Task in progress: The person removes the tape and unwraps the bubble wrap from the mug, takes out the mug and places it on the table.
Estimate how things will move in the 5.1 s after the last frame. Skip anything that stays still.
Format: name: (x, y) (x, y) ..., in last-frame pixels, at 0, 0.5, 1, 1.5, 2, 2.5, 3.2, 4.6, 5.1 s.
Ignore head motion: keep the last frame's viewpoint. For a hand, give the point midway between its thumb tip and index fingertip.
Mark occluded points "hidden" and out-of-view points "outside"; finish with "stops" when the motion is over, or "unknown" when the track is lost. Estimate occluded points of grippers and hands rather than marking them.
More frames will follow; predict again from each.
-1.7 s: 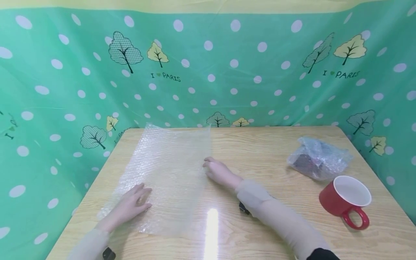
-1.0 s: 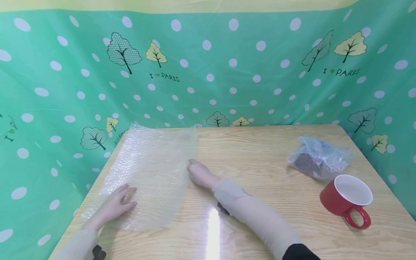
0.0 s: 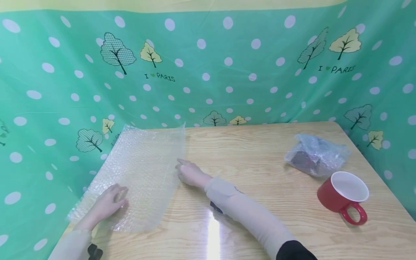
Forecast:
left hand: (122, 195) (129, 185) (148, 175) (169, 170) (192, 164) (211, 157) (249, 154) (290, 158) (293, 154)
right hand: (173, 172) (176, 168) (188, 163) (213, 153) (242, 148) (273, 145) (315, 142) (344, 143) (338, 144)

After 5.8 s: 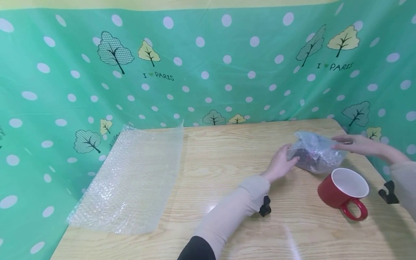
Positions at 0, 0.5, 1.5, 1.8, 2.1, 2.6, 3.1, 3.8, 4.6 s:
clear bubble wrap with tape: (317, 152) (316, 152) (317, 153) (314, 151) (307, 148) (289, 150) (267, 154) (240, 165) (234, 173)
dark mug: (309, 157) (310, 157) (310, 158) (308, 155) (301, 152) (283, 154) (262, 157) (238, 167) (232, 174)
left hand: (295, 150) (294, 152) (294, 152) (291, 151) (281, 147) (262, 148) (240, 153) (215, 165) (210, 175)
right hand: (333, 143) (333, 145) (330, 144) (327, 140) (319, 137) (301, 140) (278, 145) (251, 156) (244, 163)

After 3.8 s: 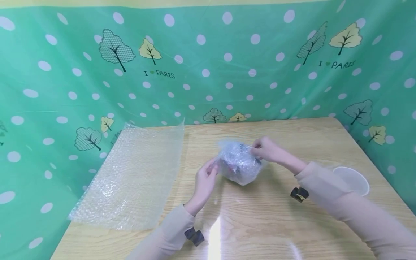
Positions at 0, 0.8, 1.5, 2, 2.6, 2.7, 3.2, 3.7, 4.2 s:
clear bubble wrap with tape: (240, 162) (234, 169) stops
dark mug: (238, 165) (233, 172) stops
left hand: (215, 163) (210, 173) (211, 174) (210, 173) (210, 165) (212, 165) (221, 169) stops
right hand: (251, 154) (244, 161) (244, 160) (244, 158) (243, 158) (242, 159) (238, 165) (233, 173) (228, 177)

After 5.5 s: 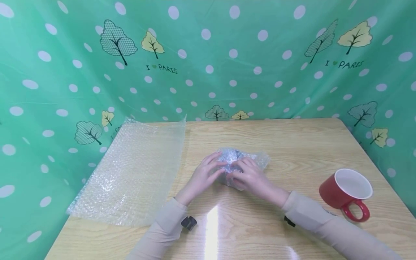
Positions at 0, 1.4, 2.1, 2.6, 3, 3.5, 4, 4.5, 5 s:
right hand: (228, 180) (226, 180) (227, 180) (227, 180) (228, 176) (230, 169) (232, 165) (233, 161) (237, 155)

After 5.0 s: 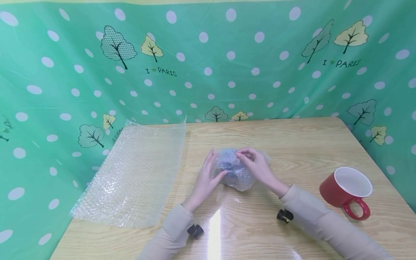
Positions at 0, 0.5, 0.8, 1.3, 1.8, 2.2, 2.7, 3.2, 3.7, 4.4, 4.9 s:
clear bubble wrap with tape: (237, 169) (237, 168) (238, 166) (239, 163) (240, 161) (241, 160) (241, 159) stops
right hand: (236, 155) (239, 146) (240, 142) (242, 134) (246, 128) (248, 125) (256, 124) (257, 126) (252, 137) (245, 155) (243, 159)

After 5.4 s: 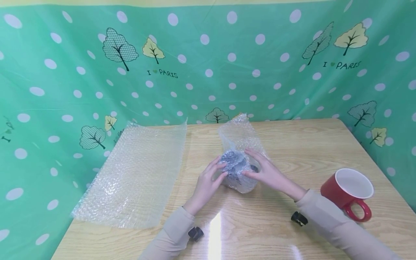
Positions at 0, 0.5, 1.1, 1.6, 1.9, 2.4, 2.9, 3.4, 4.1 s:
clear bubble wrap with tape: (240, 157) (241, 157) (241, 157) (241, 157) (241, 157) (238, 157) (235, 157) (234, 157) (231, 157)
left hand: (224, 170) (224, 170) (222, 169) (220, 167) (219, 165) (212, 162) (206, 161) (201, 159) (195, 157)

